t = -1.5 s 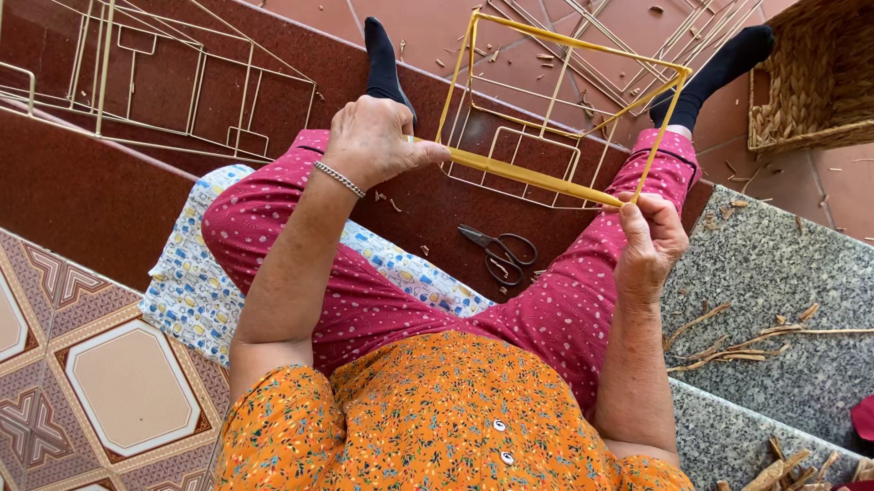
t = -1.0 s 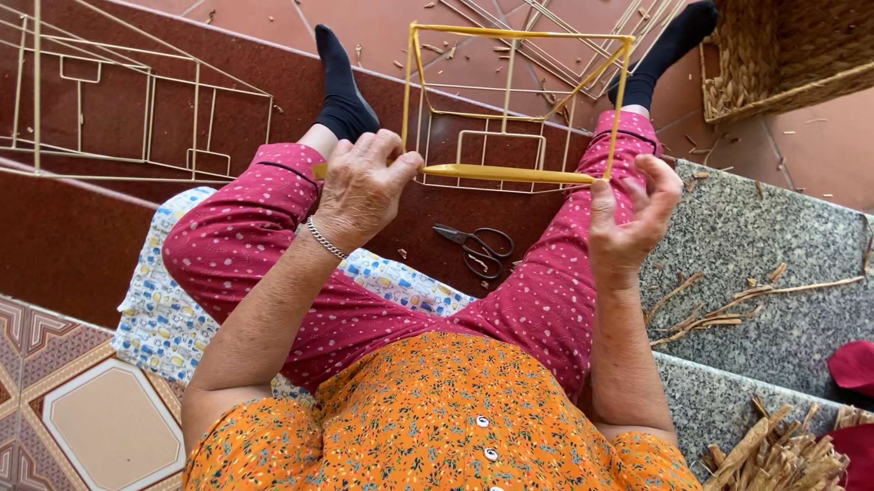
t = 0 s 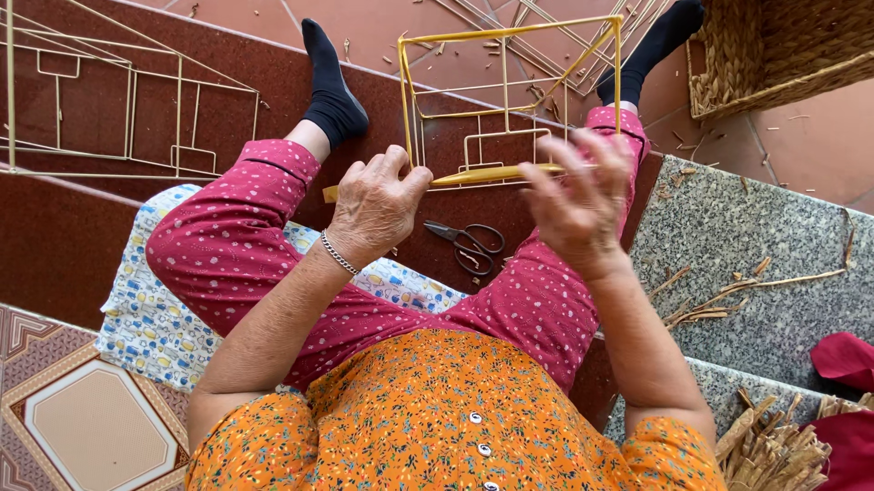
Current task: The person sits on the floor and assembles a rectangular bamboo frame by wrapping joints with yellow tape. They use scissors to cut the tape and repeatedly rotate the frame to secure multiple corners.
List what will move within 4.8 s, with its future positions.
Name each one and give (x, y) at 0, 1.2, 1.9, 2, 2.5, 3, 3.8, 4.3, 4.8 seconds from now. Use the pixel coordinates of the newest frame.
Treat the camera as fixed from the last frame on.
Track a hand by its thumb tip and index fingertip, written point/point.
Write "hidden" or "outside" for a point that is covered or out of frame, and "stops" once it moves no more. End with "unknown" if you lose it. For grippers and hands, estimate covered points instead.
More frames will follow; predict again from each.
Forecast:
rectangular wire frame with yellow taped edges: (508, 106) (502, 105) (497, 107) (491, 106) (490, 115) (496, 114) (459, 122) (461, 131) (485, 139)
roll of yellow tape: (336, 194) (362, 168) (361, 186) (358, 190) (373, 220) (381, 212) (530, 179) (456, 194) (359, 222)
left hand: (416, 185)/(422, 180) (464, 186)/(458, 183) (392, 183)/(364, 129) (379, 191)/(369, 168) (379, 213)/(377, 204) (401, 203)/(393, 201) (509, 179)/(520, 180) (463, 191)/(457, 199) (359, 213)/(354, 221)
right hand: (528, 183)/(527, 169) (517, 180)/(543, 173) (508, 169)/(525, 144) (498, 168)/(499, 161) (414, 198)/(421, 191) (404, 193)/(420, 202) (590, 153)/(575, 162) (566, 169)/(570, 173) (595, 166)/(600, 171)

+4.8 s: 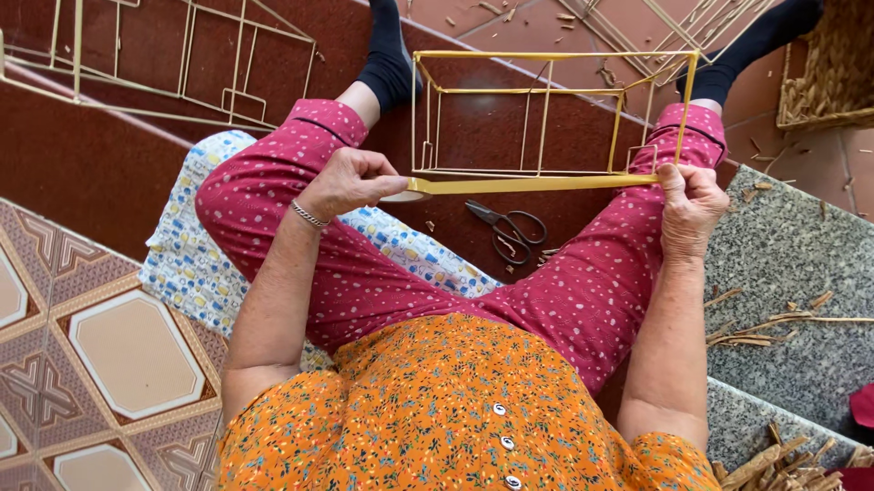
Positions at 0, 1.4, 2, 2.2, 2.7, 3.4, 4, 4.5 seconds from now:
rectangular wire frame with yellow taped edges: (546, 117) (553, 106) (536, 99) (535, 97) (538, 101) (535, 94) (535, 95) (532, 105)
roll of yellow tape: (402, 191) (363, 167) (376, 195) (378, 192) (377, 194) (379, 199) (373, 207) (376, 217)
left hand: (403, 182)/(396, 189) (437, 170)/(423, 168) (446, 202)/(450, 188) (447, 204)/(452, 196) (444, 204)/(436, 208) (452, 206)/(450, 204) stops
right hand: (663, 166)/(667, 172) (567, 174)/(555, 186) (587, 147)/(594, 127) (587, 147)/(590, 136) (633, 128)/(621, 136) (579, 157)/(590, 157) (540, 167)/(541, 165) (519, 184)/(529, 182)

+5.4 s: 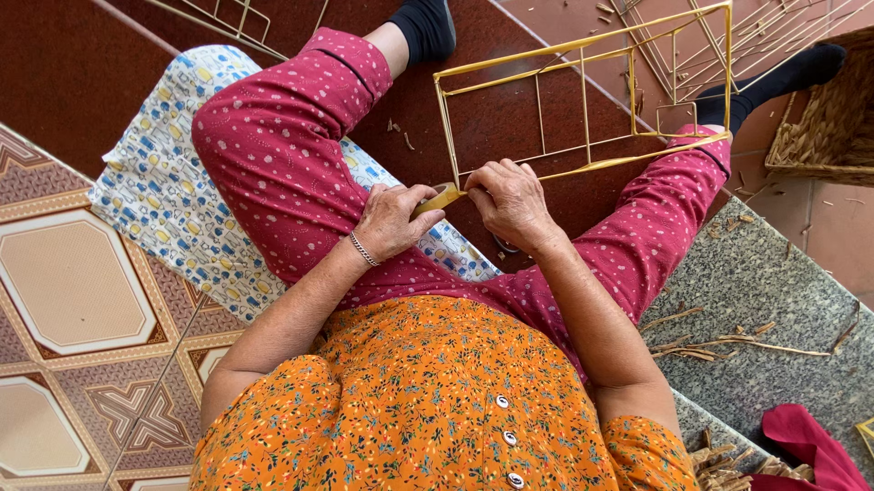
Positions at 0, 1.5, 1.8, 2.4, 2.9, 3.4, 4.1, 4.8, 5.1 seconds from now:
rectangular wire frame with yellow taped edges: (587, 101) (662, 75) (677, 84) (692, 88) (711, 95) (687, 96) (672, 105) (675, 107) (667, 107)
roll of yellow tape: (434, 200) (653, 188) (584, 140) (509, 65) (469, 46) (473, 66) (490, 159) (493, 169) (490, 168)
left hand: (442, 217)/(436, 195) (637, 183)/(641, 181) (587, 107)/(573, 124) (551, 101)/(508, 72) (549, 96)/(567, 93) (554, 131)/(544, 128) (572, 217)/(562, 204) (574, 216)/(566, 210) (569, 218)/(558, 211)
right hand: (470, 192)/(472, 187) (706, 187)/(713, 190) (715, 194)/(721, 195) (726, 198)/(730, 202) (740, 198)/(763, 199) (685, 177)/(701, 175) (649, 188)/(635, 188) (705, 178)/(689, 175) (710, 171)/(698, 184)

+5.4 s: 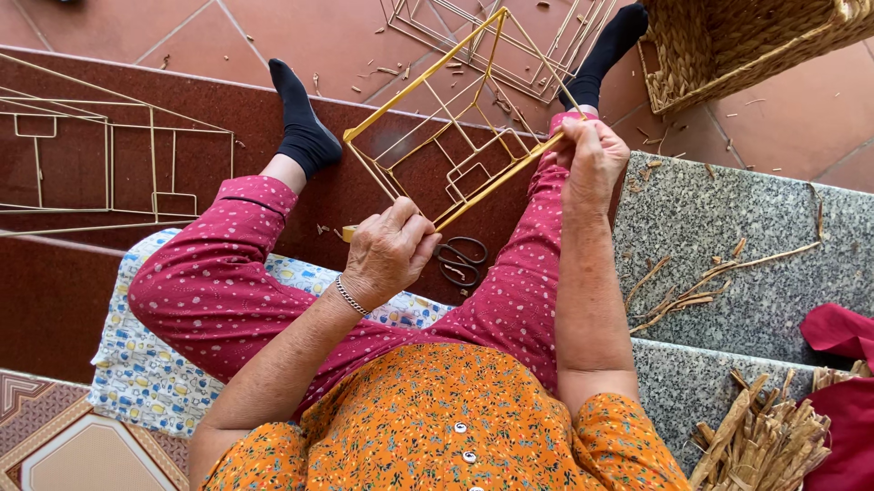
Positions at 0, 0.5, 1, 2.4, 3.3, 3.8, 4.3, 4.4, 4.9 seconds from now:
rectangular wire frame with yellow taped edges: (464, 123) (457, 124) (446, 132) (426, 118) (451, 132) stops
roll of yellow tape: (352, 233) (353, 235) (394, 251) (481, 176) (338, 203) (323, 197) (288, 208) (301, 215) (323, 238)
left hand: (438, 237)/(426, 236) (441, 230)/(423, 236) (414, 270)/(393, 224) (458, 178)/(472, 182) (328, 188)/(327, 197) (341, 197)/(314, 197) (351, 201)/(346, 194) (377, 212)/(362, 211) (396, 228)/(395, 220)
right hand: (575, 120)/(569, 132) (571, 117)/(554, 139) (412, 239)/(415, 229) (551, 144)/(548, 148) (553, 162)/(557, 163) (551, 162)/(555, 162) (562, 145)/(579, 151) (573, 134)/(582, 143) (531, 138)/(551, 129)

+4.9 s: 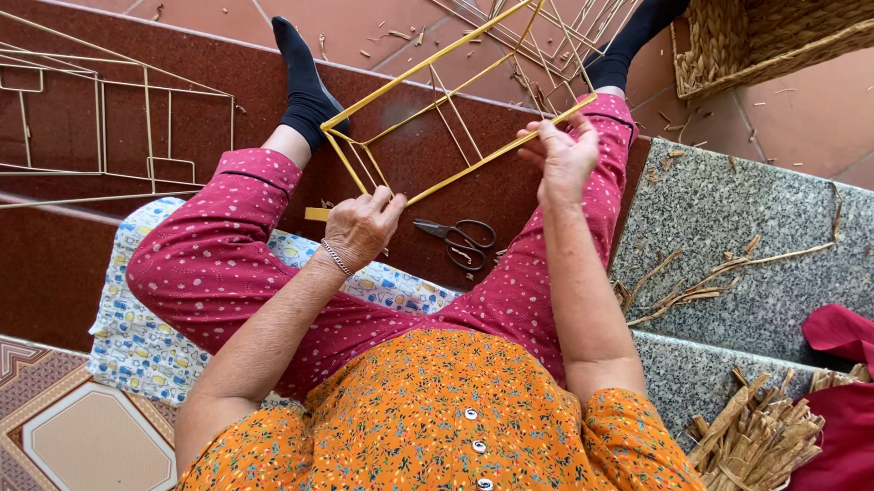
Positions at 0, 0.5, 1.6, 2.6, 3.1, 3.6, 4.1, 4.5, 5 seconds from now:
black scissors: (455, 239) (455, 239) (455, 239) (453, 235) (451, 237) (438, 230) (421, 241) (414, 241) (410, 242)
left hand: (396, 208)/(396, 200) (399, 215)/(391, 209) (404, 213)/(394, 209) (397, 205)/(382, 189) (379, 206)/(365, 187) (374, 204)/(369, 202) (375, 205)/(371, 205) (374, 206)/(371, 206) (375, 214)/(370, 214)
right hand: (545, 120)/(568, 111) (484, 153)/(483, 151) (462, 168)/(460, 170) (453, 242)/(457, 236) (458, 237)/(459, 235) (441, 242)/(450, 212) (428, 256)/(421, 229) (408, 248)/(408, 222) (398, 243)/(402, 223)

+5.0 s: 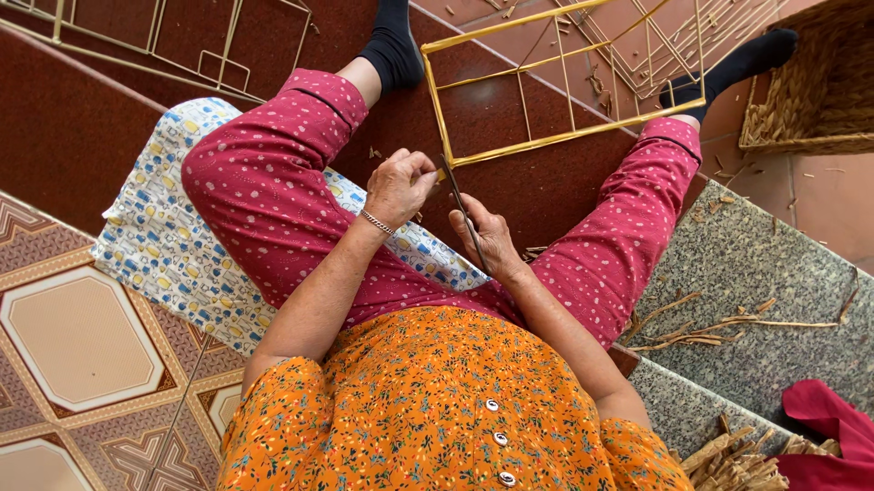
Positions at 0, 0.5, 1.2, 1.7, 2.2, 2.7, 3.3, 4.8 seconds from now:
rectangular wire frame with yellow taped edges: (567, 76) (545, 86) (535, 99) (506, 112) (526, 95) (529, 102) (522, 99) (476, 95)
black scissors: (466, 215) (459, 200) (489, 211) stops
left hand: (435, 176)/(429, 175) (438, 184)/(438, 178) (441, 196)/(436, 190) (418, 202)/(415, 195) (442, 190)/(439, 189) (430, 181)/(426, 181) (415, 143)/(408, 145) (488, 240)/(497, 215)
right hand: (452, 212)/(457, 193) (467, 214)/(466, 203) (484, 150)/(470, 152) (500, 149)/(490, 152) (540, 144)/(537, 150) (610, 150)/(608, 142) (622, 173)/(615, 165) (511, 221)/(512, 220)

